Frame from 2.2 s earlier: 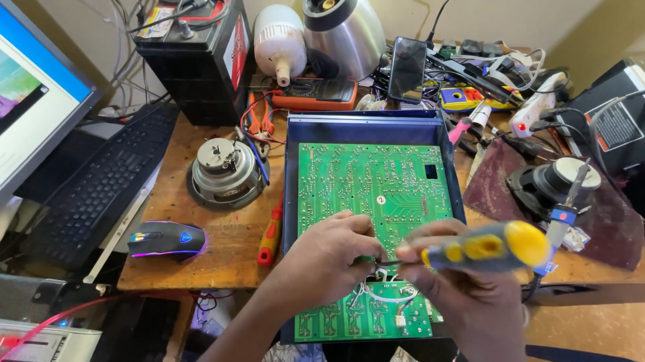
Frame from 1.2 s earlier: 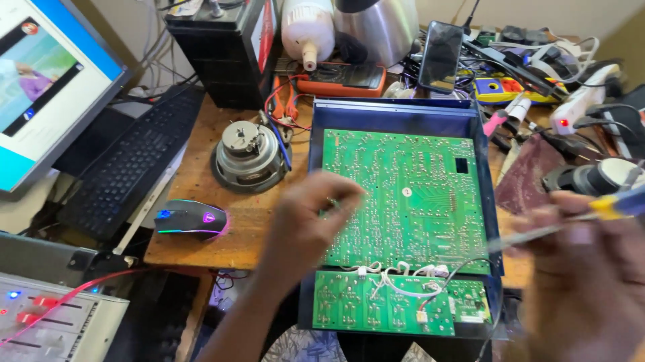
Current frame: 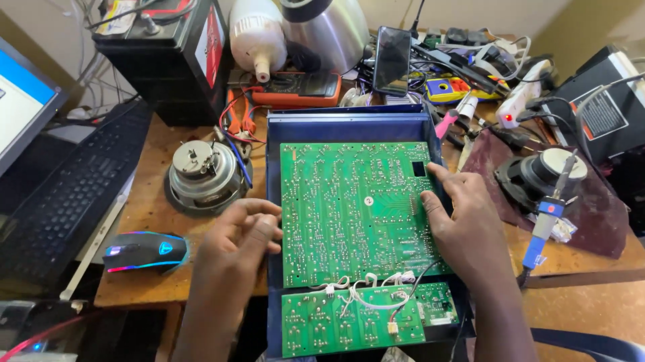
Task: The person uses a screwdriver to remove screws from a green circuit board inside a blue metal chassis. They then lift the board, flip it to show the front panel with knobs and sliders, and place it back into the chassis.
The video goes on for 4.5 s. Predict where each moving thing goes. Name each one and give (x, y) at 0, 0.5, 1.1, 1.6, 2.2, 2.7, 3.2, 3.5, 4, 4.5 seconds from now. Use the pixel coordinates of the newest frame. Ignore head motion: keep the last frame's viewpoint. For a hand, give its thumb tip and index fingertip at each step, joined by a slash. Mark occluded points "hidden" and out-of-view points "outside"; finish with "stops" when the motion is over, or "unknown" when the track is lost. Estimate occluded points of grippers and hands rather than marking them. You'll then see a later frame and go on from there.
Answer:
yellow and grey screwdriver: hidden hidden hidden hidden hidden hidden (531, 109) (494, 60) (465, 53) (411, 59)
left hand: (270, 218)/(281, 214) (257, 227)/(274, 219) (271, 226)/(269, 215) (275, 251)/(263, 221) (271, 249)/(266, 215) (267, 234)/(256, 197) (371, 149)/(383, 136) (368, 155)/(379, 144) (373, 144)/(380, 140) (366, 149)/(378, 144)
right hand: (426, 196)/(432, 164) (425, 221)/(431, 187) (437, 241)/(443, 211) (387, 139)/(378, 114) (381, 121)/(377, 107) (464, 182)/(459, 174) (524, 141)/(538, 111) (457, 84)/(466, 63) (429, 84)/(437, 66) (388, 106)/(404, 101)

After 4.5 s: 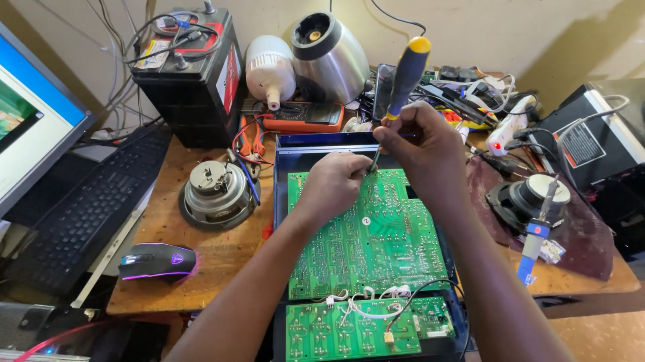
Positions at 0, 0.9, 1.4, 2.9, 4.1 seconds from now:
yellow and grey screwdriver: (400, 96) (411, 94) (420, 86) (410, 81) (440, 98)
left hand: (364, 171)/(375, 167) (374, 168)/(377, 171) (380, 166)/(367, 180) (374, 170)/(373, 166) (372, 168)/(370, 164)
right hand: (381, 134)/(395, 129) (383, 124)/(394, 126) (400, 78)/(413, 71) (382, 129)/(379, 117) (406, 130)/(395, 120)

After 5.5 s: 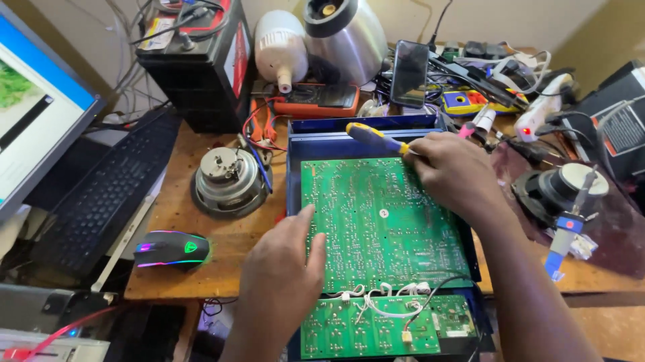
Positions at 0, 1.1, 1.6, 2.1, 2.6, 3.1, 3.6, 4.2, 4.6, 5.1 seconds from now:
yellow and grey screwdriver: (391, 145) (477, 191) (504, 262) (496, 283) (489, 290) (551, 276) outside (432, 187) (496, 203) hidden
blue mixer panel with green circuit boards: (383, 241) (382, 239) (378, 241) (376, 237) (376, 248) (392, 234) (437, 194) (272, 173) (333, 235) (342, 238)
left hand: (323, 237)/(310, 206) (310, 258)/(304, 231) (308, 274)/(311, 269) outside/(320, 293) outside/(344, 304) outside/(325, 338) outside/(437, 257) (288, 271)/(240, 221) (263, 263)/(264, 228) (279, 274)/(277, 254)
right hand: (405, 157)/(410, 162) (483, 217)/(473, 203) (500, 280)/(486, 279) (493, 305)/(484, 311) (483, 325)/(468, 309) (533, 318)/(539, 310) (618, 249)/(601, 242) (425, 222)/(416, 211) (486, 241)/(473, 236) (482, 223)/(478, 211)

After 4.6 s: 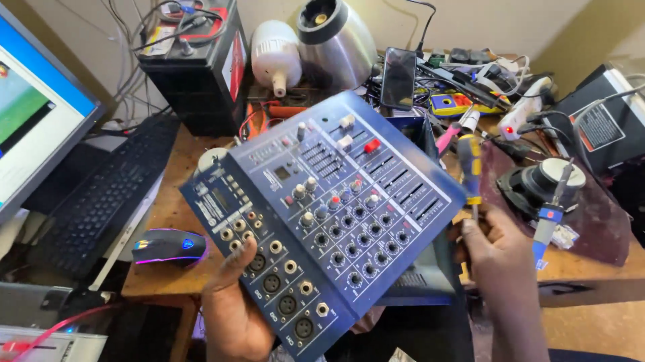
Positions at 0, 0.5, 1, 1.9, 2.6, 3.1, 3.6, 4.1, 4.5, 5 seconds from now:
white-topped grey knob: (373, 200) (373, 200) (373, 200) (372, 184) hidden hidden hidden hidden hidden hidden
red-topped grey knob: (357, 185) (357, 185) (357, 185) (357, 185) (341, 183) hidden hidden hidden hidden hidden
blue-topped grey knob: (346, 195) (346, 195) (346, 195) (346, 195) (346, 195) (346, 195) (342, 195) (368, 182) hidden hidden
red-topped grey knob: (334, 203) (334, 203) (334, 203) (334, 203) (334, 203) (334, 203) (334, 203) (334, 203) (335, 200) (386, 177)
left hand: (255, 242)/(257, 213) (271, 257)/(270, 241) (305, 281)/(288, 250) (319, 295)/(295, 260) (321, 294)/(295, 261) (321, 291)/(296, 259) (321, 293)/(297, 262) (321, 293)/(296, 261) (322, 293)/(294, 260) (321, 296)/(290, 261)
right hand: (465, 225)/(453, 221) (464, 212)/(460, 201) (462, 211)/(461, 194) (380, 196)/(390, 186) (355, 192)/(350, 192) (378, 168)/(371, 172) (356, 205)/(340, 197) (378, 179)/(368, 192) (348, 221)/(339, 210) (397, 204)/(395, 191)

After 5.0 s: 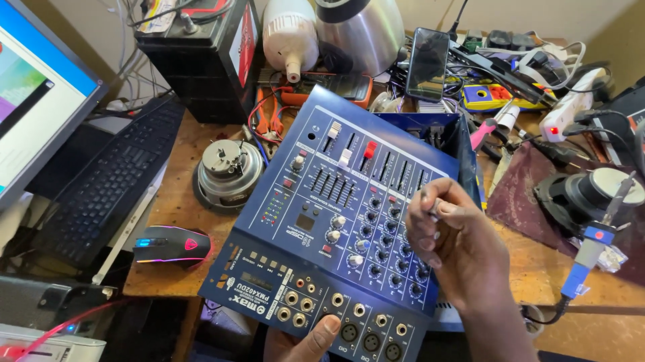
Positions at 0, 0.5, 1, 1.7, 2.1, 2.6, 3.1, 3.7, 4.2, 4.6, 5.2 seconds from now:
white-topped grey knob: (355, 260) (355, 260) (355, 260) (390, 212) hidden hidden hidden hidden hidden hidden hidden
white-topped grey knob: (298, 163) (298, 163) (298, 163) (298, 163) (298, 163) (298, 163) (298, 163) (298, 163) (306, 153) hidden hidden
red slider cap: (370, 150) (370, 150) (370, 150) (370, 150) (370, 150) (370, 150) (370, 150) (370, 150) (370, 150) (370, 150) (385, 139)
right hand: (432, 223)/(431, 208) (366, 254)/(357, 242) (405, 221)/(391, 249) (398, 203)/(385, 213) (352, 224)/(332, 212) (379, 197)/(372, 207) (332, 248)/(332, 231) (339, 137)/(335, 175) (306, 156)/(319, 148) (395, 104)/(383, 127) (384, 148)/(386, 146)

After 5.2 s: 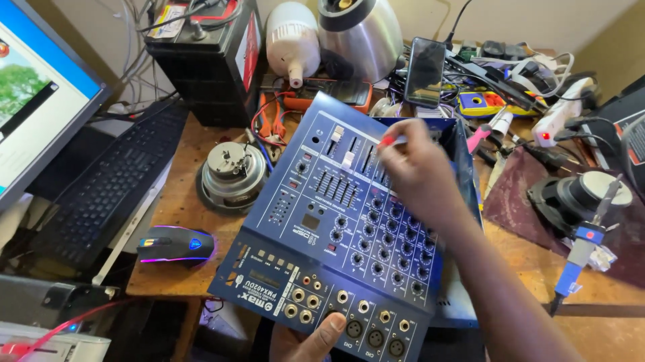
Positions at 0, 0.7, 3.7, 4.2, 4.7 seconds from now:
red slider cap: (387, 141) (368, 170) hidden (519, 201) (519, 201)
right hand: (384, 151)/(386, 148) (343, 171)/(352, 157) (525, 185)/(516, 179) (539, 223)/(528, 205) (457, 262)/(450, 241)

